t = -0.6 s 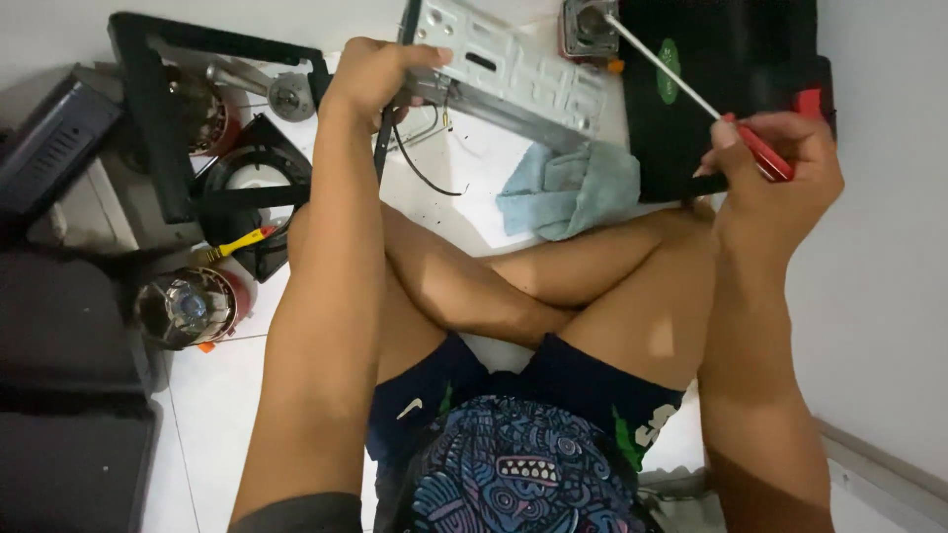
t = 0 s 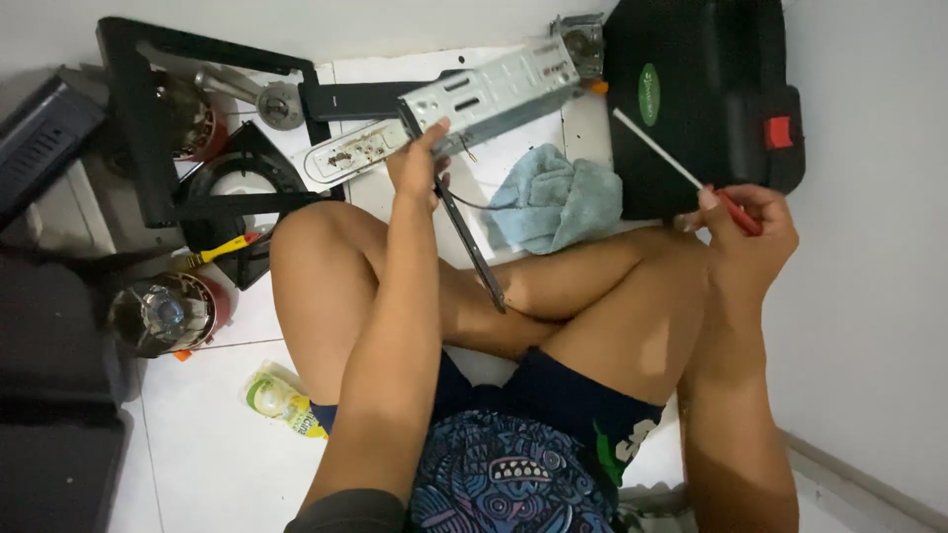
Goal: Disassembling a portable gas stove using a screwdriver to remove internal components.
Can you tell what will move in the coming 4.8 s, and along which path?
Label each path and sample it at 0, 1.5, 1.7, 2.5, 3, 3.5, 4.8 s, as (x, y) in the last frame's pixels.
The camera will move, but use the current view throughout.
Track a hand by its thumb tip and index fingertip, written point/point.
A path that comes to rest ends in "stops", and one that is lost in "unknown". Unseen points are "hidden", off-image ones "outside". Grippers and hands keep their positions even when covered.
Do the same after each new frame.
silver metal stove housing with black panel: (471, 107) (485, 132) (486, 134) (486, 135) (486, 136) (492, 132) (493, 140)
red-handled screwdriver: (693, 178) (460, 78) (459, 76) (453, 72) (449, 60) (465, 78) (459, 86)
left hand: (440, 124)/(442, 139) (461, 167)/(437, 129) (461, 168)/(438, 130) (464, 165)/(439, 130) (465, 166)/(441, 131) stops
right hand: (709, 196)/(731, 196) (478, 28)/(483, 45) (477, 24)/(483, 51) (458, 23)/(466, 49) (475, 7)/(458, 29) (470, 63)/(486, 56) (483, 78)/(462, 53)

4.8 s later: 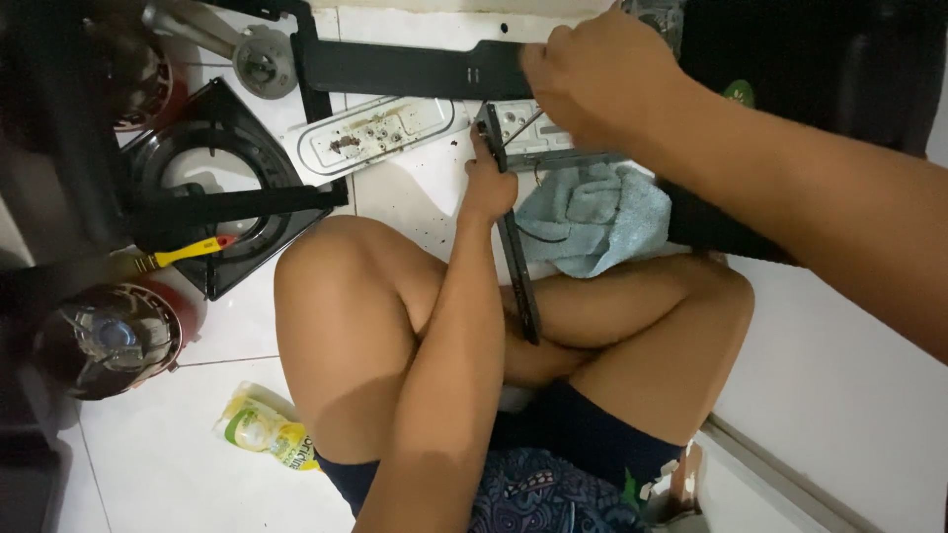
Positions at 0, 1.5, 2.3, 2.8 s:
red-handled screwdriver: (545, 107) (540, 85) (548, 77) (555, 81)
right hand: (577, 101)/(559, 65) (556, 6)/(548, 50) outside/(562, 20) outside/(570, 41)

